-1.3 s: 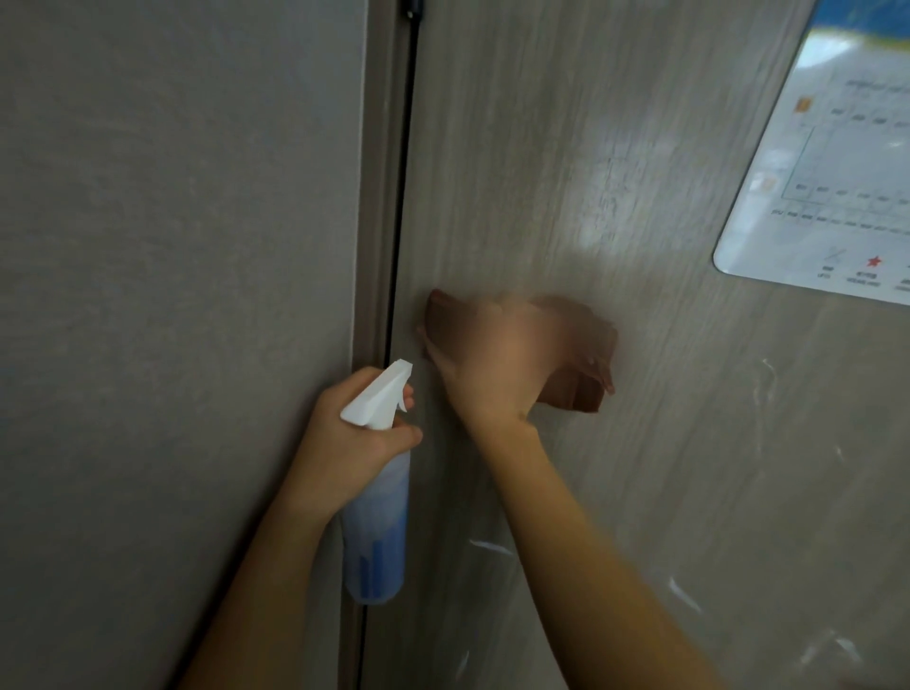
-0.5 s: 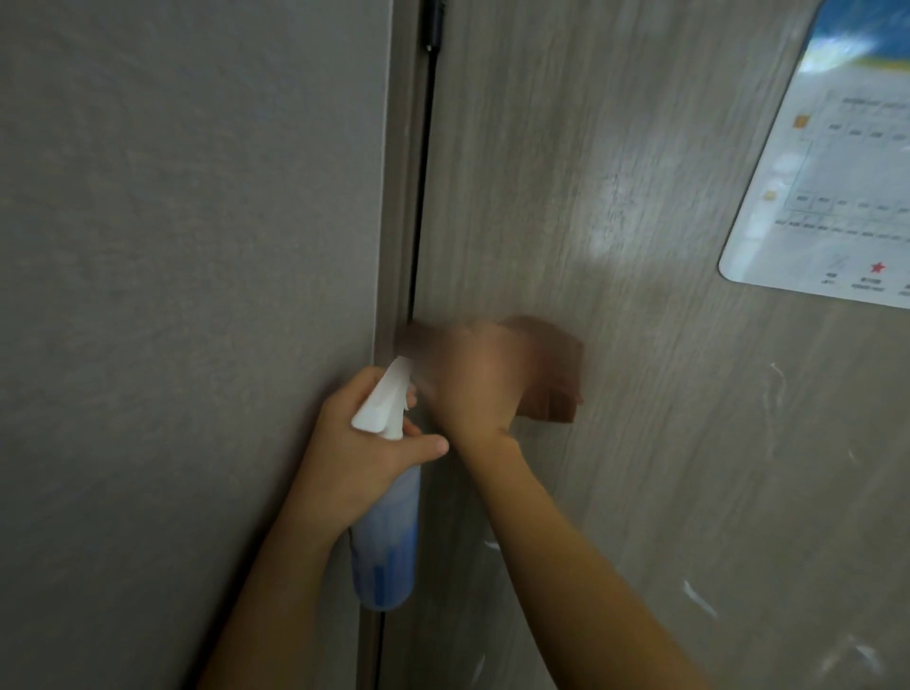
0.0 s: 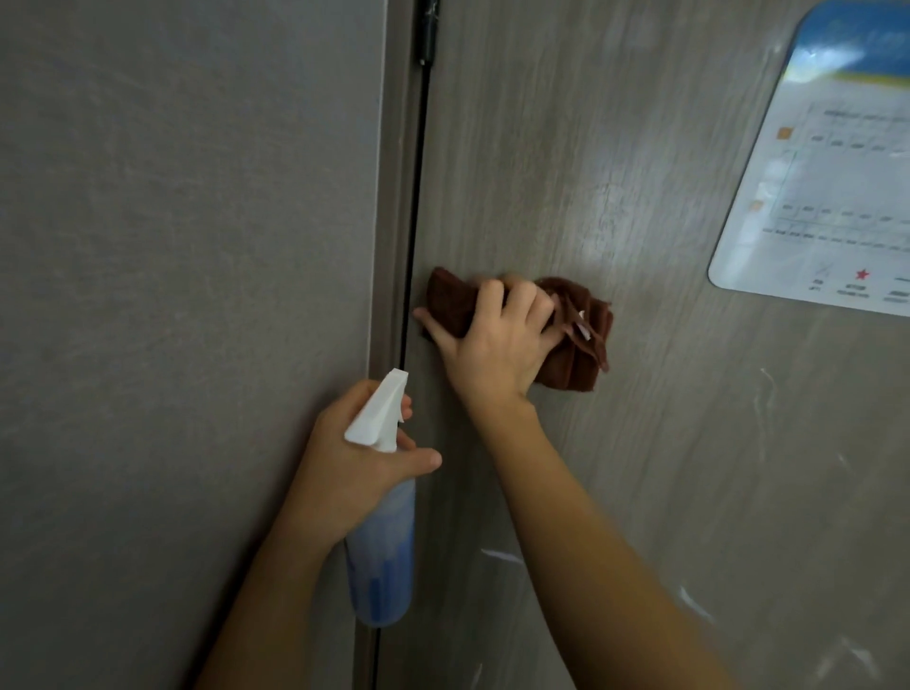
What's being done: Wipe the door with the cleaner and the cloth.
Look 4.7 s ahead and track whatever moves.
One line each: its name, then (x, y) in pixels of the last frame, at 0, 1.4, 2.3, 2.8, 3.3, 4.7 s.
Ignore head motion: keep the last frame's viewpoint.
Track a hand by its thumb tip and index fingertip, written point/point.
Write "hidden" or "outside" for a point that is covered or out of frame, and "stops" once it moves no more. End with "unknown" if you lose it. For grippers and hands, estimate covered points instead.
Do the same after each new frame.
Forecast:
translucent spray bottle with white trigger: (384, 516) (432, 507) (633, 508) (661, 523) (641, 504) (614, 491)
brown cloth: (520, 327) (673, 288) outside outside (892, 291) (772, 440)
left hand: (437, 458)/(413, 415) (490, 479)/(476, 421) (694, 455)/(679, 426) (726, 464)/(696, 447) (693, 444)/(680, 420) (662, 430)/(653, 408)
right hand: (428, 307)/(490, 301) (573, 278)/(634, 269) (786, 229)/(868, 219) (792, 230)/(870, 220) (772, 269)/(845, 257) (678, 429)/(728, 403)

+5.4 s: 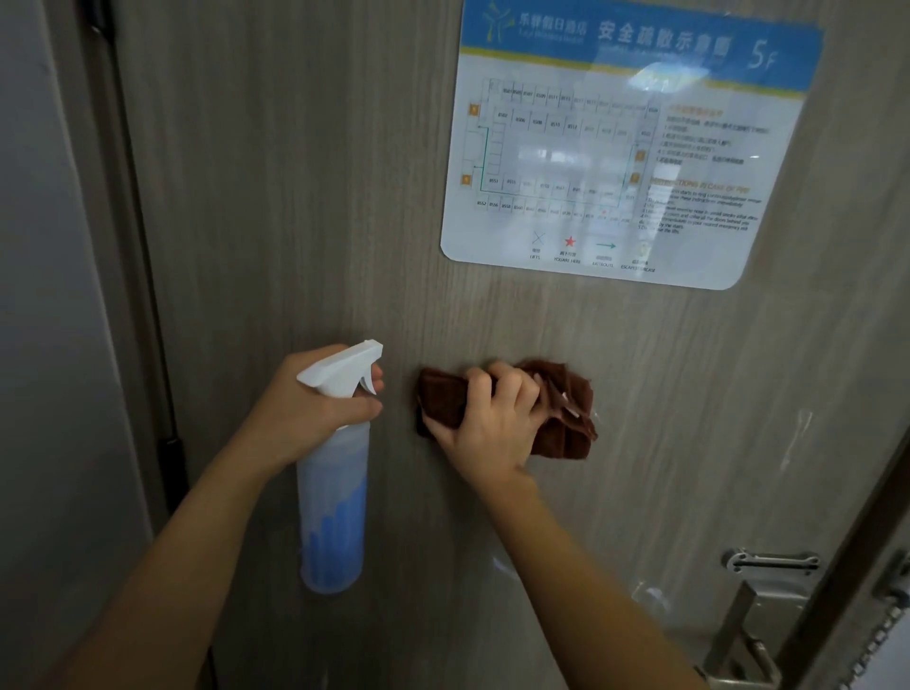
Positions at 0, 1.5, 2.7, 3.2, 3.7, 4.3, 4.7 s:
translucent spray bottle with white trigger: (333, 471) (327, 478) (352, 480) (378, 492) (442, 497) (489, 533) (477, 515)
brown cloth: (506, 408) (518, 400) (542, 312) (637, 325) (671, 320) (684, 327) (661, 369)
left hand: (378, 406)/(380, 384) (379, 414)/(380, 384) (400, 417)/(403, 385) (428, 436)/(427, 410) (504, 441)/(501, 419) (541, 471)/(543, 458) (524, 451)/(520, 428)
right hand: (427, 407)/(477, 376) (438, 381)/(490, 367) (454, 288)/(517, 285) (556, 301)/(612, 300) (591, 296)/(646, 293) (602, 305)/(655, 302) (584, 349)/(634, 344)

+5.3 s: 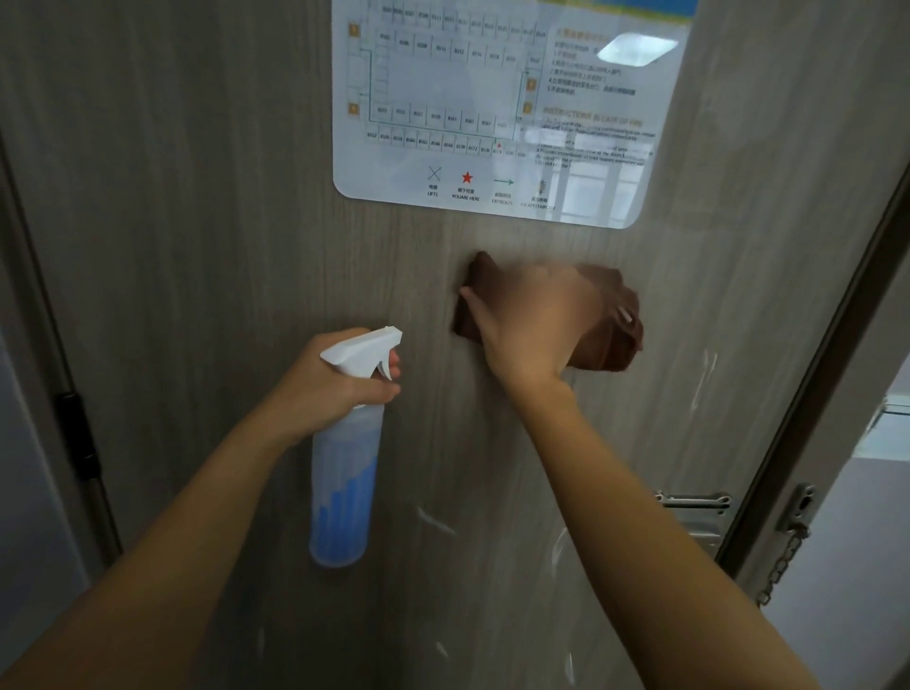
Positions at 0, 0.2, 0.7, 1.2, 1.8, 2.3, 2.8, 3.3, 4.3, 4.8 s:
translucent spray bottle with white trigger: (347, 451) (347, 454) (345, 433) (346, 435) (381, 403) (402, 391) (420, 395) (425, 399) (451, 392) (550, 418)
brown cloth: (549, 312) (527, 377) (538, 354) (529, 391) (566, 344) (590, 314) (616, 276) (606, 344) (675, 264) (787, 209)
left hand: (400, 390)/(396, 370) (399, 396)/(394, 380) (398, 377)/(393, 358) (400, 378)/(395, 359) (436, 347)/(431, 331) (455, 335)/(447, 318) (466, 345)/(464, 320) (469, 345)/(470, 325) (494, 342)/(502, 308) (595, 360)/(587, 345)
right hand: (473, 282)/(527, 286) (453, 366)/(499, 352) (467, 325)/(517, 325) (455, 378)/(503, 364) (490, 333)/(534, 322) (513, 296)/(560, 287) (544, 243)/(589, 250) (532, 317)/(577, 318) (587, 260)/(637, 245) (692, 200)/(752, 183)

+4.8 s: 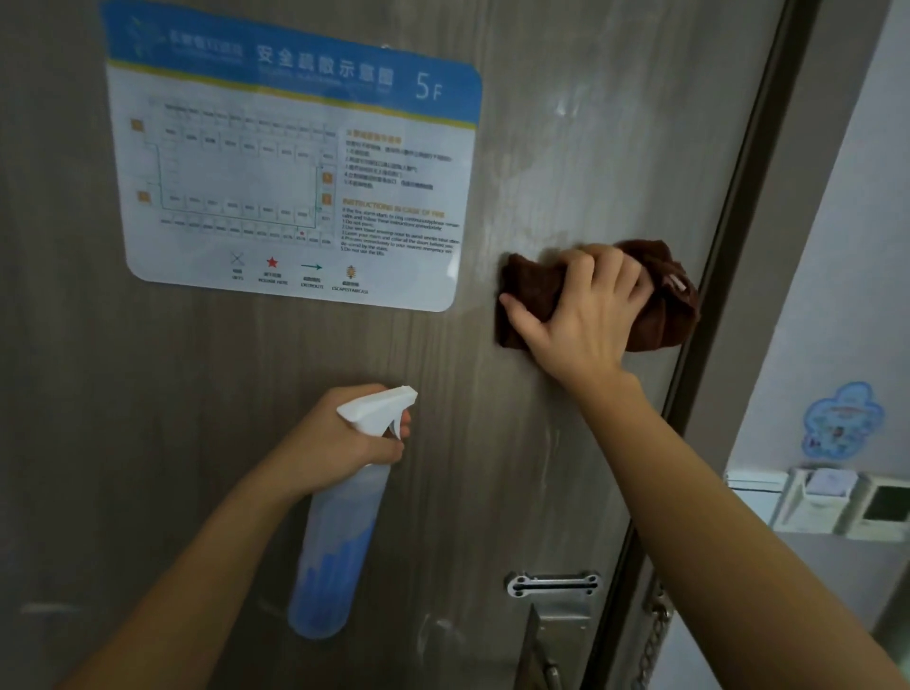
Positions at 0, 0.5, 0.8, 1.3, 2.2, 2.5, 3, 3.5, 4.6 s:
translucent spray bottle with white trigger: (346, 515) (400, 546) (407, 538) (407, 515) (394, 508) stops
brown cloth: (597, 296) (601, 300) (600, 299) (593, 357) (603, 399) (586, 483) (615, 398) (602, 466) (636, 365)
left hand: (401, 450)/(403, 430) (453, 477)/(454, 465) (459, 477)/(461, 462) (453, 454)/(458, 433) (441, 453)/(443, 425) (437, 448)/(442, 427) (439, 451)/(443, 424) (437, 457)/(445, 429) (436, 458)/(443, 432)
right hand: (510, 285)/(571, 269) (514, 289)/(568, 274) (515, 288)/(569, 273) (515, 343)/(562, 324) (519, 376)/(582, 366) (510, 465)/(562, 449) (547, 368)/(596, 366) (526, 444)/(578, 428) (563, 336)/(622, 323)

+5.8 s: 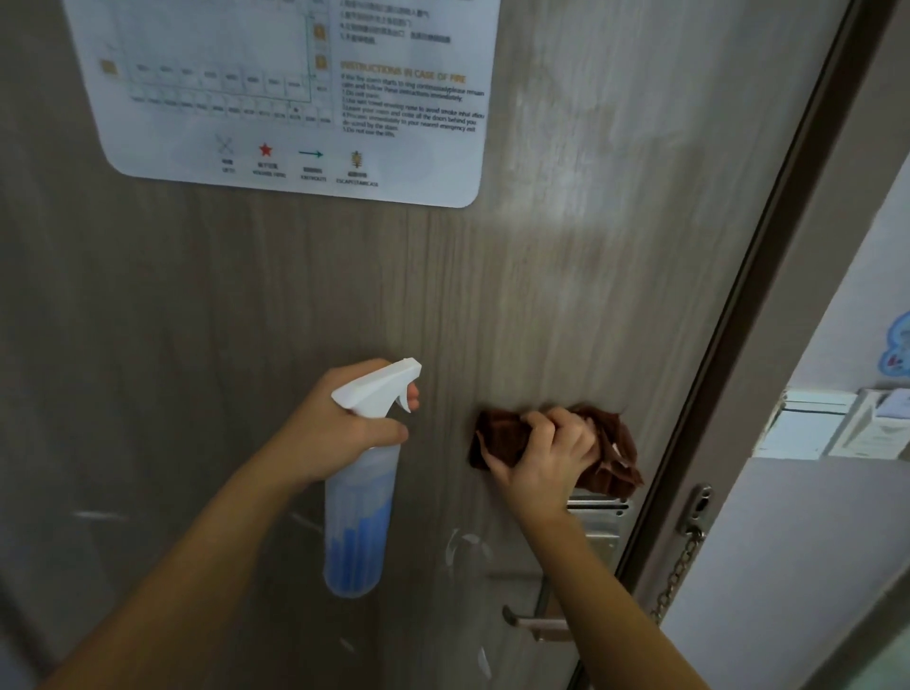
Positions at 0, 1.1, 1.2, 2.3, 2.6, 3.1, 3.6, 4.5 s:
translucent spray bottle with white trigger: (361, 482) (364, 657) (368, 654) (367, 654) (360, 647) (345, 650) stops
brown cloth: (555, 448) (517, 465) (518, 467) (514, 480) (505, 491) (479, 556) (485, 519) (480, 540)
left hand: (404, 432)/(415, 407) (396, 611)/(405, 587) (398, 613)/(407, 587) (399, 625)/(399, 589) (391, 613)/(396, 585) (373, 612)/(380, 590) stops
right hand: (486, 435)/(532, 412) (445, 444)/(495, 428) (445, 446)/(494, 430) (437, 467)/(489, 443) (434, 474)/(481, 456) (421, 536)/(460, 525) (421, 498)/(466, 485) (418, 521)/(461, 509)

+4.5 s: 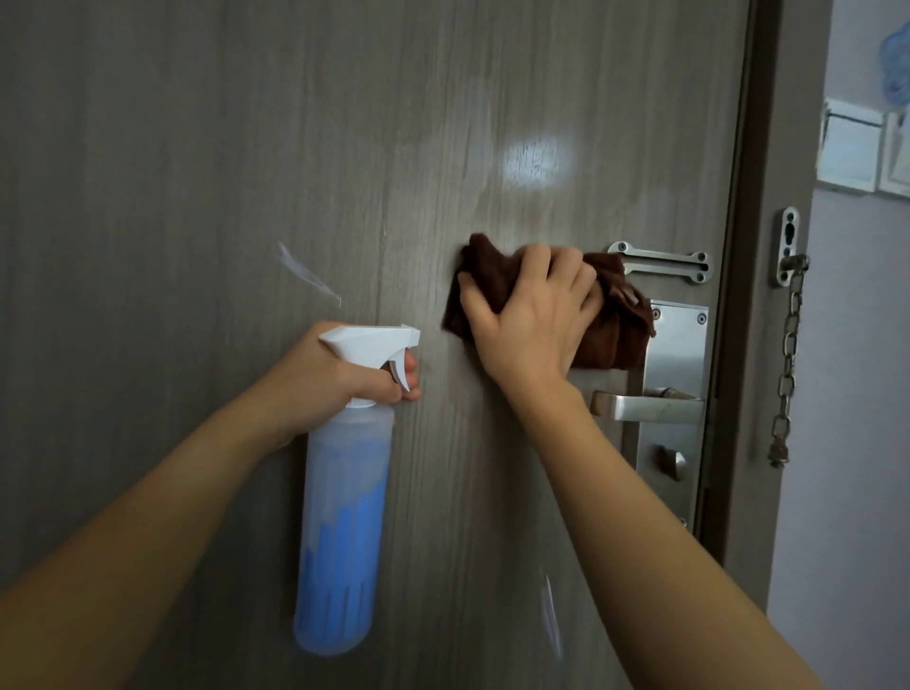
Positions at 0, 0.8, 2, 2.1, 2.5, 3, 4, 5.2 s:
translucent spray bottle with white trigger: (347, 489) (346, 488) (341, 496) (329, 496) (301, 494) (234, 499) (184, 480) (146, 499)
brown cloth: (549, 303) (555, 300) (539, 408) (536, 375) (519, 320) (509, 306) (496, 377) (407, 333)
left hand: (398, 400)/(410, 381) (396, 400)/(412, 379) (388, 404)/(401, 377) (378, 402)/(392, 374) (355, 394)/(370, 364) (294, 400)/(313, 362) (250, 382)/(256, 357) (219, 393)/(224, 364)
right hand: (465, 274)/(516, 275) (467, 270)/(524, 271) (455, 386)/(508, 377) (449, 348)/(503, 344) (430, 304)/(485, 294) (419, 292)/(473, 278) (407, 357)/(461, 343) (311, 302)/(379, 303)

